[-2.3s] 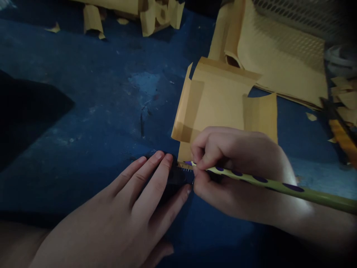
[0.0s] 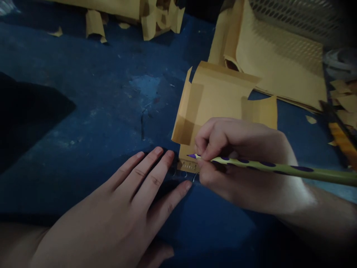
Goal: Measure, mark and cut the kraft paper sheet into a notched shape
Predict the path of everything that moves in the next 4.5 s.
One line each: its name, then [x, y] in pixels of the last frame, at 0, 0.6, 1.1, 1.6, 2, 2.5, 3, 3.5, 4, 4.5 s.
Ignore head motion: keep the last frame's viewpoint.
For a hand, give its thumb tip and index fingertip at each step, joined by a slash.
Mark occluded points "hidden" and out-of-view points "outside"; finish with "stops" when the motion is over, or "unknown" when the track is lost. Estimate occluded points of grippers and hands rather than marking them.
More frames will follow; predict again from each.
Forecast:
yellow-green pencil with purple dots: [271, 165] [267, 164] [267, 176] [265, 177] [267, 177] [267, 177] [267, 177] [275, 174] [285, 181] hidden
clear plastic stencil ruler: [191, 173] [190, 174] [190, 174] [190, 174] [189, 173] [189, 173] [188, 173] [189, 174] [189, 174] [216, 205]
notched kraft paper sheet: [221, 112] [221, 112] [221, 112] [221, 112] [221, 112] [221, 112] [221, 112] [221, 112] [221, 112] [223, 122]
left hand: [176, 243]/[190, 184] [176, 244]/[188, 183] [175, 241]/[186, 182] [176, 241]/[187, 183] [176, 241]/[188, 183] [175, 240]/[188, 182] [175, 242]/[187, 182] [175, 241]/[188, 182] [177, 241]/[189, 183] [175, 251]/[191, 203]
right hand: [207, 165]/[216, 168] [205, 167]/[215, 169] [207, 169]/[213, 174] [206, 170]/[212, 174] [204, 168]/[211, 170] [204, 166]/[210, 167] [203, 165]/[210, 169] [205, 167]/[216, 171] [204, 168]/[218, 173] [260, 118]/[294, 117]

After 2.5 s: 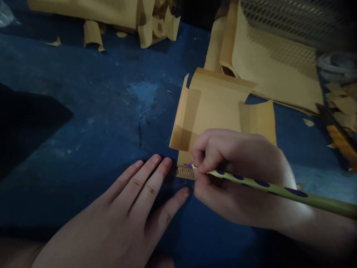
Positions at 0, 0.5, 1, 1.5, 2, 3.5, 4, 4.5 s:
yellow-green pencil with purple dots: [268, 187] [267, 186] [276, 184] [285, 191] hidden [268, 259] outside [310, 233]
clear plastic stencil ruler: [189, 180] [188, 180] [189, 181] [189, 181] [217, 213] outside [228, 183] [226, 177]
notched kraft paper sheet: [219, 119] [219, 119] [219, 119] [219, 119] [226, 130] [225, 147] [209, 151] [207, 142]
left hand: [176, 252]/[187, 190] [176, 254]/[187, 190] [175, 253]/[187, 190] [177, 253]/[189, 191] [175, 265]/[191, 212] unknown
right hand: [204, 173]/[209, 176] [202, 173]/[210, 178] [204, 174]/[215, 180] [203, 175]/[217, 182] [258, 125]/[292, 125] [252, 218]/[242, 198] [278, 235]/[266, 217] [284, 186]/[272, 165]

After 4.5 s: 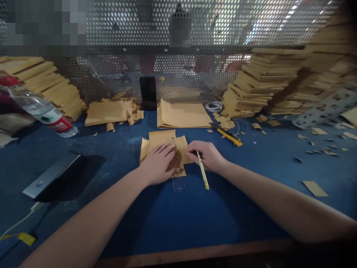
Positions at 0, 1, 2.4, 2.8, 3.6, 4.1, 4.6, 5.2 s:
yellow-green pencil with purple dots: [202, 170] [231, 183] [214, 167] [211, 168] [213, 168] stops
left hand: [178, 169]/[179, 155] [184, 185]/[180, 151] [186, 181]/[180, 150] stops
right hand: [187, 157]/[185, 152] [199, 170]/[191, 167] [196, 171]/[197, 168] [196, 171]/[197, 166] [198, 171]/[197, 168] stops

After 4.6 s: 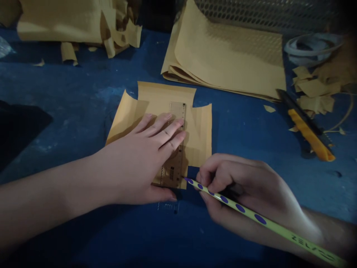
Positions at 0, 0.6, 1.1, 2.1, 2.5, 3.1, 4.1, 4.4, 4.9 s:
yellow-green pencil with purple dots: [261, 220] [264, 221] [264, 215] [299, 219] [279, 214] [280, 216] [282, 217] [281, 217] [277, 225]
clear plastic stencil ruler: [173, 156] [173, 156] [173, 156] [161, 165] [160, 170] stops
left hand: [177, 196]/[187, 132] [176, 194]/[187, 131] [177, 195]/[187, 131] [165, 201]/[177, 191] [165, 200]/[180, 195] [164, 200]/[184, 197] stops
right hand: [210, 192]/[218, 196] [209, 194]/[219, 198] [207, 190]/[221, 198] [216, 194]/[230, 201] [217, 193]/[227, 200] [216, 196]/[227, 202] [214, 195]/[223, 199] [215, 197]/[223, 201] [212, 198]/[221, 207]

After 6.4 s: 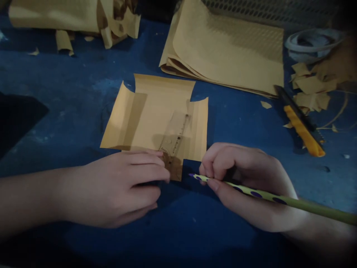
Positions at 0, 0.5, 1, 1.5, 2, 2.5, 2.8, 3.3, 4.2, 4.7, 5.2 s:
yellow-green pencil with purple dots: [271, 197] [272, 195] [274, 196] [274, 196] [268, 203] [266, 204] [266, 204] [267, 195] [288, 184] hidden [162, 179]
clear plastic stencil ruler: [167, 154] [178, 153] [179, 152] [180, 152] [181, 153] [181, 152] [181, 152] [179, 153] [166, 190] [149, 197] [138, 194]
left hand: [159, 198]/[161, 196] [156, 187]/[175, 168] [156, 186]/[177, 167] [156, 187]/[178, 168] [156, 185]/[178, 167] [156, 185]/[179, 166] [158, 186]/[181, 167] [157, 189]/[176, 168] [142, 217]/[165, 193] [117, 222]/[143, 200] [109, 234]/[137, 206]
right hand: [212, 182]/[225, 189] [214, 178]/[227, 186] [214, 178]/[230, 186] [213, 180]/[229, 186] [207, 182]/[212, 185] [204, 181]/[210, 186] [204, 179]/[209, 190] [209, 178]/[222, 182] [255, 147]/[215, 163] [163, 165]/[156, 173] [133, 175]/[125, 173]

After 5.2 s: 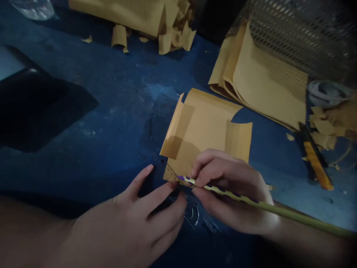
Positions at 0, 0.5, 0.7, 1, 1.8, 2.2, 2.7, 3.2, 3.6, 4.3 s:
yellow-green pencil with purple dots: [262, 205] [252, 203] [251, 208] [254, 211] [252, 217] [249, 219] [246, 217] [245, 217] [247, 205] [254, 199]
clear plastic stencil ruler: [187, 205] [177, 199] [177, 200] [178, 201] [179, 201] [179, 200] [179, 201] [179, 201] [179, 200] [177, 203]
left hand: [170, 244]/[184, 216] [165, 231]/[182, 213] [164, 232]/[182, 214] [165, 232]/[184, 212] [165, 233]/[183, 212] [165, 233]/[183, 214] [165, 233]/[183, 212] [164, 232]/[184, 213] [163, 231]/[183, 212] [165, 244]/[182, 223]
right hand: [199, 188]/[202, 188] [197, 189]/[197, 187] [195, 190]/[196, 193] [196, 190]/[196, 190] [196, 190]/[192, 191] [195, 189]/[193, 195] [196, 190]/[201, 193] [194, 191]/[202, 194] [190, 183]/[196, 185] [196, 182]/[201, 181]

